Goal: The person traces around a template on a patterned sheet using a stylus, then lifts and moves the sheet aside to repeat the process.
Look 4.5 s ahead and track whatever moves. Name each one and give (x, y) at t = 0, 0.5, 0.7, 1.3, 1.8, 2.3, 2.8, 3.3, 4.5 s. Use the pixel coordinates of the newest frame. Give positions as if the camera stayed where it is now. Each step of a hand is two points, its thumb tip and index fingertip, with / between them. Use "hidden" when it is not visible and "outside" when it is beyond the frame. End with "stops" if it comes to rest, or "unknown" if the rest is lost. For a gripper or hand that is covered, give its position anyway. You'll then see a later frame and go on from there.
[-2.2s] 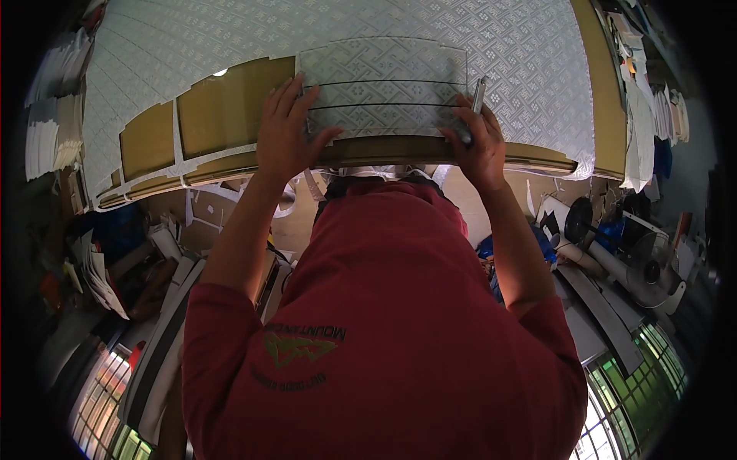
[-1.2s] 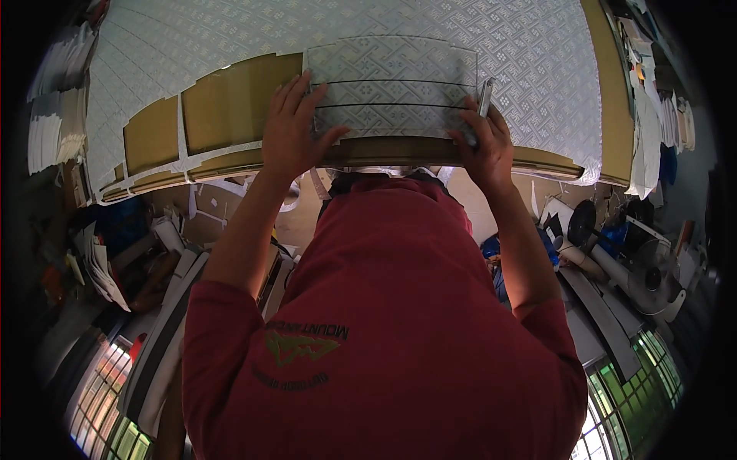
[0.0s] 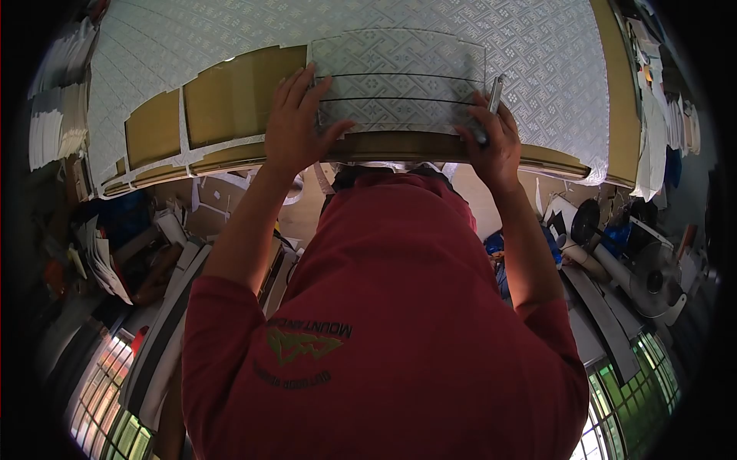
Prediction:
clear plastic template with black lines: (398, 80) (399, 80) (398, 80) (399, 81) (399, 81) (402, 82) (402, 87) (413, 82) (409, 83)
metal stylus cutting tool: (492, 106) (492, 106) (492, 106) (492, 106) (493, 106) (493, 106) (492, 106) (490, 105) (514, 150)
left hand: (350, 121)/(328, 79) (350, 121)/(329, 78) (349, 121)/(328, 78) (349, 120)/(331, 79) (343, 55)/(360, 33) (363, 57)/(386, 38) (387, 83)/(438, 80) (381, 85)/(461, 94) (376, 80)/(458, 99)
right hand: (460, 127)/(471, 109) (462, 127)/(472, 108) (460, 127)/(472, 110) (460, 127)/(473, 109) (461, 126)/(472, 108) (460, 126)/(472, 108) (461, 127)/(473, 109) (462, 131)/(474, 113) (506, 152)/(510, 144)

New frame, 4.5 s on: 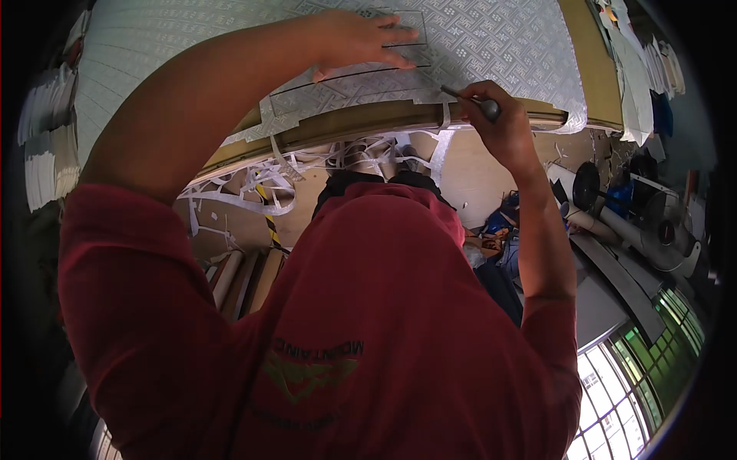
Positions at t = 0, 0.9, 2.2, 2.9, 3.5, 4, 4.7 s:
metal stylus cutting tool: (470, 100) (461, 82) (414, 113) (455, 95) (442, 27) (445, 26) outside
left hand: (318, 65)/(404, 65) (328, 65)/(407, 63) (321, 66)/(407, 68) (321, 64)/(406, 69) (331, 59)/(409, 69) (346, 60)/(408, 70) (367, 62)/(408, 66)
right hand: (462, 104)/(464, 95) (458, 86)/(455, 81) (405, 114)/(408, 104) (448, 89)/(454, 90) (432, 25)/(441, 26) (433, 26)/(442, 25) (433, 4)/outside

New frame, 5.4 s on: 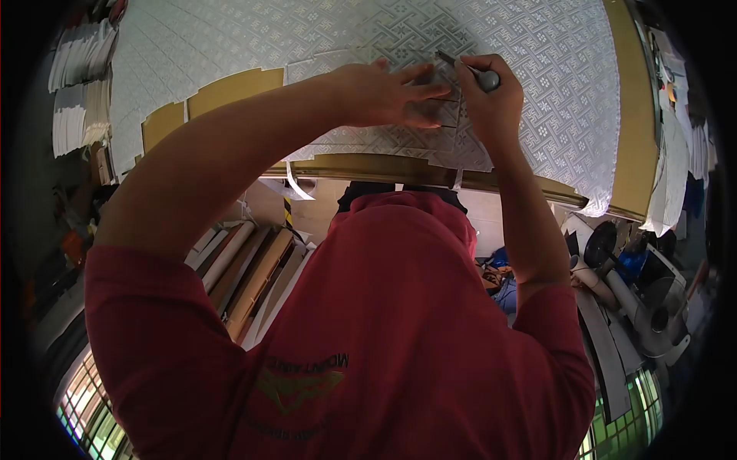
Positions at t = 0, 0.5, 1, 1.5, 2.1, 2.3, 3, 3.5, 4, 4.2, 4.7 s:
metal stylus cutting tool: (468, 69) (457, 73) (446, 70) (459, 65) (403, 29) (407, 32) (331, 39) (317, 27) (305, 31) (303, 24) (325, 34)
left hand: (400, 114)/(432, 123) (391, 112)/(435, 127) (403, 122)/(434, 125) (407, 121)/(435, 128) (401, 122)/(429, 125) (404, 125)/(431, 127) (432, 134)/(450, 98) (415, 126)/(440, 124) (429, 125)/(452, 111) (414, 120)/(444, 112) (352, 109)/(354, 81)
right hand: (457, 67)/(463, 62) (448, 66)/(457, 65) (436, 63)/(445, 64) (448, 65)/(456, 58) (402, 36)/(401, 28) (404, 38)/(405, 31) (329, 48)/(330, 39) (322, 37)/(320, 30) (311, 39)/(306, 37) (307, 32)/(302, 30) (323, 40)/(320, 35)

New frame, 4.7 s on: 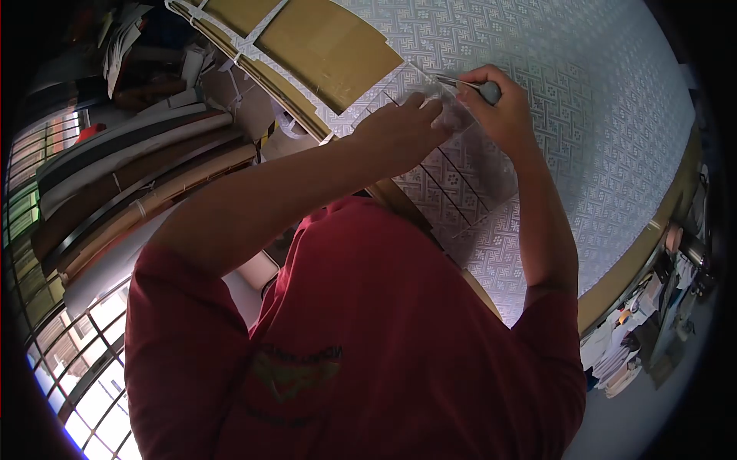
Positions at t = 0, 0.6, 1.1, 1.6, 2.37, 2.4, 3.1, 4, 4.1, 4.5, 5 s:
clear plastic template with black lines: (431, 155) (429, 150) (428, 146) (428, 142) (426, 146) (427, 146) (429, 150) (423, 142) (426, 142) (514, 214) (526, 266)
metal stylus cutting tool: (469, 85) (451, 82) (438, 67) (428, 44) (351, 104) (351, 103) (536, 169) (456, 190) (467, 190) (524, 263) (538, 298)
left hand: (424, 151)/(445, 132) (425, 160)/(456, 123) (424, 162)/(456, 122) (425, 151)/(454, 120) (431, 143)/(453, 125) (430, 143)/(452, 126) (421, 168)/(446, 133) (376, 161)/(389, 135) (374, 161)/(386, 134) (381, 154)/(390, 129) (405, 128)/(394, 90)
right hand: (463, 89)/(464, 80) (441, 80)/(449, 74) (429, 69)/(435, 62) (426, 54)/(426, 47) (358, 113)/(354, 106) (357, 114)/(353, 106) (534, 171)/(535, 160) (428, 191)/(440, 182) (438, 189)/(451, 181) (504, 251)/(517, 251) (519, 290)/(530, 290)

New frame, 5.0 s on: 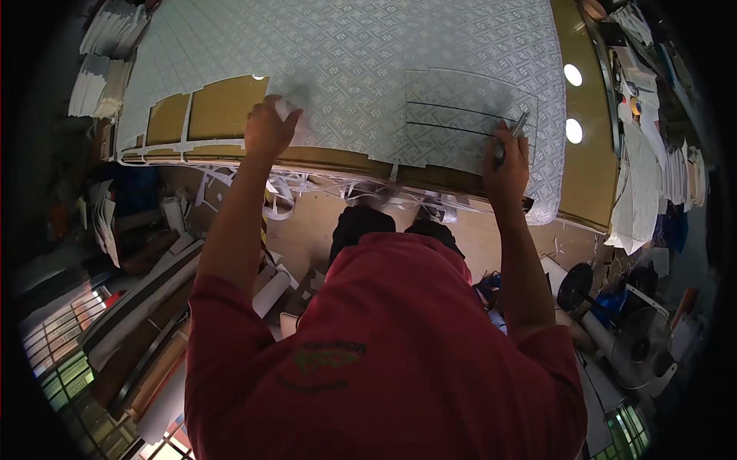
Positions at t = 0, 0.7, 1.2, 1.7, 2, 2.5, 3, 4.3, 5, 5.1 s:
clear plastic template with black lines: (472, 118) (471, 116) (468, 126) (471, 116) (471, 118) (486, 124) (478, 131) stops
metal stylus cutting tool: (514, 133) (517, 131) (482, 121) (480, 123) (482, 126) (558, 156) (551, 170) (549, 169) (542, 166) (542, 166)
cut piece of white patterned sheet: (336, 110) (283, 93) (145, 106) hidden hidden hidden hidden hidden hidden hidden
left hand: (298, 112)/(275, 97) (237, 108)/(228, 110) (120, 120)/(100, 129) (289, 101)/(275, 77) (409, 149)/(409, 110) (429, 149)/(424, 106) (424, 157)/(420, 118) stops
right hand: (492, 144)/(498, 133) (494, 147)/(497, 132) (464, 137)/(463, 122) (458, 138)/(462, 122) (459, 137)/(464, 124) (532, 169)/(543, 155) (518, 185)/(535, 173) (516, 181)/(533, 168) stops

